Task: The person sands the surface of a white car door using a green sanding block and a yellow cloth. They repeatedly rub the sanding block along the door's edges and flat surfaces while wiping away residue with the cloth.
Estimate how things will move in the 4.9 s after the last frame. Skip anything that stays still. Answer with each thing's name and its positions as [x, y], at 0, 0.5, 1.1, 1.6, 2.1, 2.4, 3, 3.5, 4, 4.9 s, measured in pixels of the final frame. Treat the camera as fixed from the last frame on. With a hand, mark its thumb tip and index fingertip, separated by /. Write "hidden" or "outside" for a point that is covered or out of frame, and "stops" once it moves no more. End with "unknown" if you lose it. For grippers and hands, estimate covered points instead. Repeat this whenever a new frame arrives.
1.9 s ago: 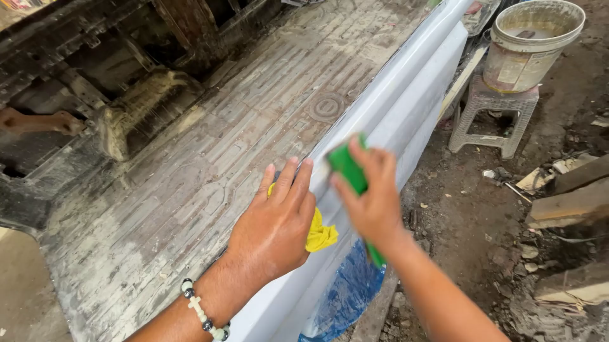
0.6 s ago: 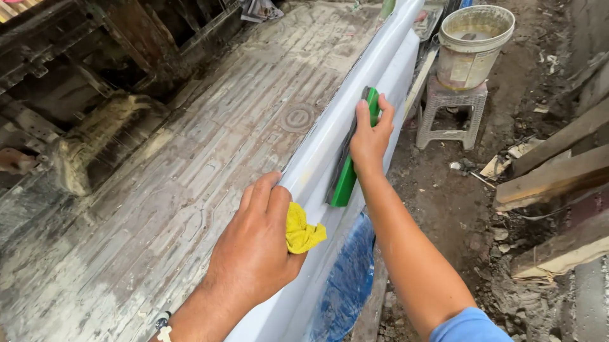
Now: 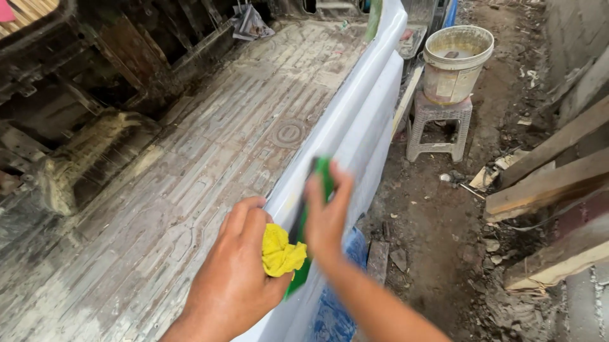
green sanding block: [308, 220] [325, 211] [415, 81] [403, 91] [339, 200] [324, 229] [317, 324] [327, 214] [308, 228] [248, 333]
yellow and gray cloth bunch: [280, 252] [288, 256] [307, 205] [311, 217] [271, 286] outside [285, 207] [304, 301] outside outside
left hand: [287, 272]/[267, 224] [278, 269]/[281, 209] [305, 200]/[299, 155] [314, 225]/[314, 207] [285, 298]/[284, 279] outside [333, 220]/[331, 214] [303, 275]/[315, 256] outside outside
right hand: [314, 177]/[333, 163] [310, 193]/[326, 160] [369, 72]/[371, 50] [379, 74]/[385, 52] [319, 177]/[332, 147] [315, 196]/[334, 169] [326, 272]/[334, 245] [332, 178]/[347, 160] [315, 202]/[336, 184] [265, 272]/[286, 249]

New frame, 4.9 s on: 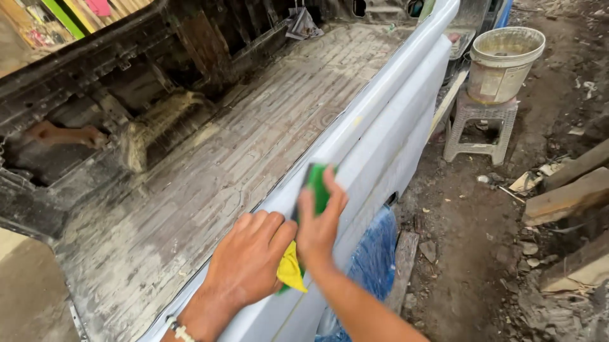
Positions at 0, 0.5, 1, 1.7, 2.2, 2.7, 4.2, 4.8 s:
green sanding block: [306, 219] [309, 210] [337, 169] [318, 201] [313, 210] [314, 209] [372, 126] [410, 153]
yellow and gray cloth bunch: [289, 266] [284, 268] [293, 264] [292, 265] [295, 261] [297, 259] [297, 266] [396, 154]
left hand: [278, 270]/[291, 234] [281, 274]/[290, 239] [282, 274]/[296, 233] [282, 267]/[295, 223] [293, 261]/[298, 223] [295, 260]/[301, 216] [288, 269]/[300, 224] [392, 134]/[386, 124]
right hand: [324, 173]/[340, 162] [303, 187]/[324, 168] [350, 128]/[359, 121] [324, 176]/[346, 153] [316, 188]/[335, 164] [304, 200]/[321, 178] [384, 91]/[399, 81] [403, 129]/[408, 107]

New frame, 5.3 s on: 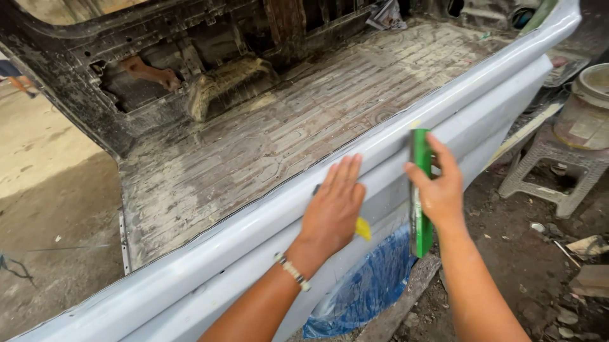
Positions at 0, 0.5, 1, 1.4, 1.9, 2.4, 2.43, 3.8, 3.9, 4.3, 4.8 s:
green sanding block: [421, 193] [331, 221] [364, 201] [416, 162] [400, 176] [437, 147] [427, 150] [432, 169] [395, 191] [331, 242] [329, 240]
yellow and gray cloth bunch: [359, 224] [276, 257] [304, 255] [332, 239] [374, 207] [376, 191] [378, 190] [354, 213] [328, 214] [256, 253] [267, 244]
left hand: [354, 204]/[356, 190] [276, 258]/[271, 236] [303, 248]/[295, 228] [327, 222]/[325, 206] [363, 195]/[366, 176] [373, 189]/[368, 170] [373, 189]/[368, 169] [351, 218]/[353, 214] [331, 230]/[337, 226] [249, 249]/[258, 234] [257, 223]/[256, 218]
right hand: [406, 168]/[428, 134] [311, 213]/[319, 177] [339, 208]/[337, 173] [391, 163]/[398, 128] [374, 181]/[380, 147] [422, 131]/[441, 101] [408, 148]/[424, 116] [414, 147]/[437, 115] [374, 176]/[391, 141] [312, 233]/[318, 193] [309, 226]/[315, 188]

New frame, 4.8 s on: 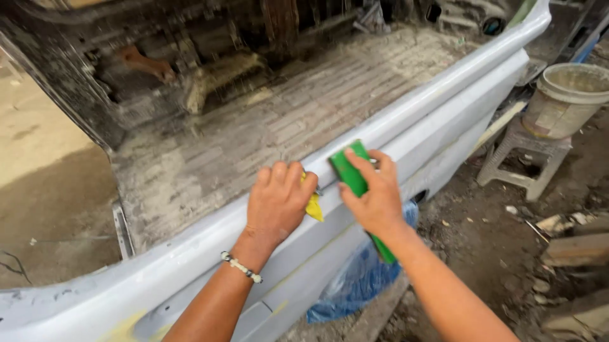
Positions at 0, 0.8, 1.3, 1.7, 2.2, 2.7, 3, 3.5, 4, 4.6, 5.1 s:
green sanding block: [363, 198] [351, 205] [379, 185] [400, 169] [358, 184] [315, 211] [303, 219] [324, 185] [367, 163] [307, 207] [299, 223]
yellow and gray cloth bunch: [312, 200] [373, 137] [285, 243] [281, 242] [284, 243] [282, 250] [279, 251] [275, 244] [282, 249] [275, 250] [271, 258]
left hand: [302, 183]/[303, 178] [360, 138]/[361, 125] [282, 227]/[290, 210] [279, 233]/[287, 213] [285, 235]/[287, 214] [283, 249]/[289, 220] [277, 248]/[284, 214] [278, 246]/[279, 213] [281, 244]/[283, 211] [277, 246]/[281, 214] [280, 254]/[280, 224]
right hand: [343, 187]/[350, 152] [332, 183]/[343, 160] [345, 172]/[354, 139] [391, 141]/[410, 117] [334, 177]/[358, 145] [303, 201]/[320, 172] [321, 185]/[352, 172] [332, 162]/[359, 149] [387, 131]/[405, 128] [307, 195]/[332, 178] [309, 199]/[331, 184]

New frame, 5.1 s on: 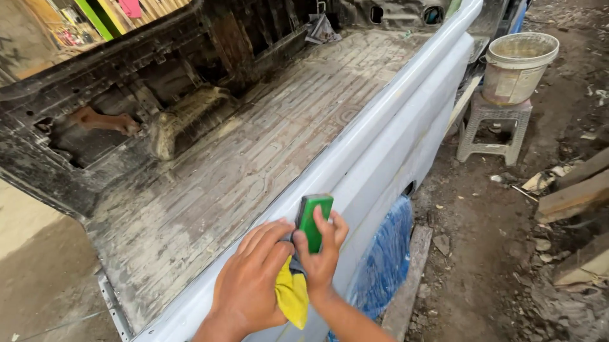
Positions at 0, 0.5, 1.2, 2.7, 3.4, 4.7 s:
green sanding block: [308, 242] [320, 214] [363, 166] [304, 259] [318, 233] [294, 267]
yellow and gray cloth bunch: [291, 290] [292, 285] [304, 287] outside outside outside
left hand: [299, 282]/[292, 251] [286, 279]/[287, 254] [291, 270]/[292, 254] outside outside outside
right hand: [311, 215]/[330, 194] [319, 192]/[338, 172] [375, 134]/[390, 123] [300, 228]/[318, 204] [303, 215]/[322, 190] [295, 232]/[316, 209]

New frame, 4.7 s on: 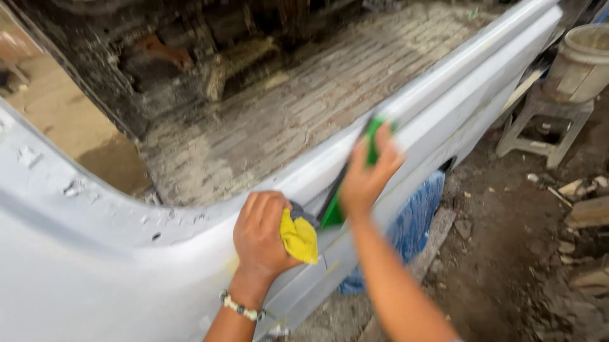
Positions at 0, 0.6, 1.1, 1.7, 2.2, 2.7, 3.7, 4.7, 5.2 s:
green sanding block: [354, 173] [347, 183] [387, 144] [352, 175] [334, 196] [346, 192] [387, 146] [448, 110] [463, 112]
yellow and gray cloth bunch: [299, 235] [296, 234] [300, 234] [316, 237] [339, 267] [306, 271] [341, 229] [404, 155] [421, 163]
left hand: [307, 222]/[286, 206] [304, 220]/[285, 208] [306, 221]/[290, 207] [319, 227]/[305, 204] [339, 261]/[330, 242] [303, 263]/[292, 260] [334, 221]/[328, 211] [395, 160]/[405, 144] [411, 163]/[415, 153]
right hand: [361, 143]/[384, 126] [349, 157]/[375, 144] [408, 110]/[421, 104] [360, 146]/[386, 129] [333, 177]/[351, 154] [336, 182]/[349, 157] [398, 118]/[416, 100] [461, 92]/[474, 83] [478, 91]/[488, 87]

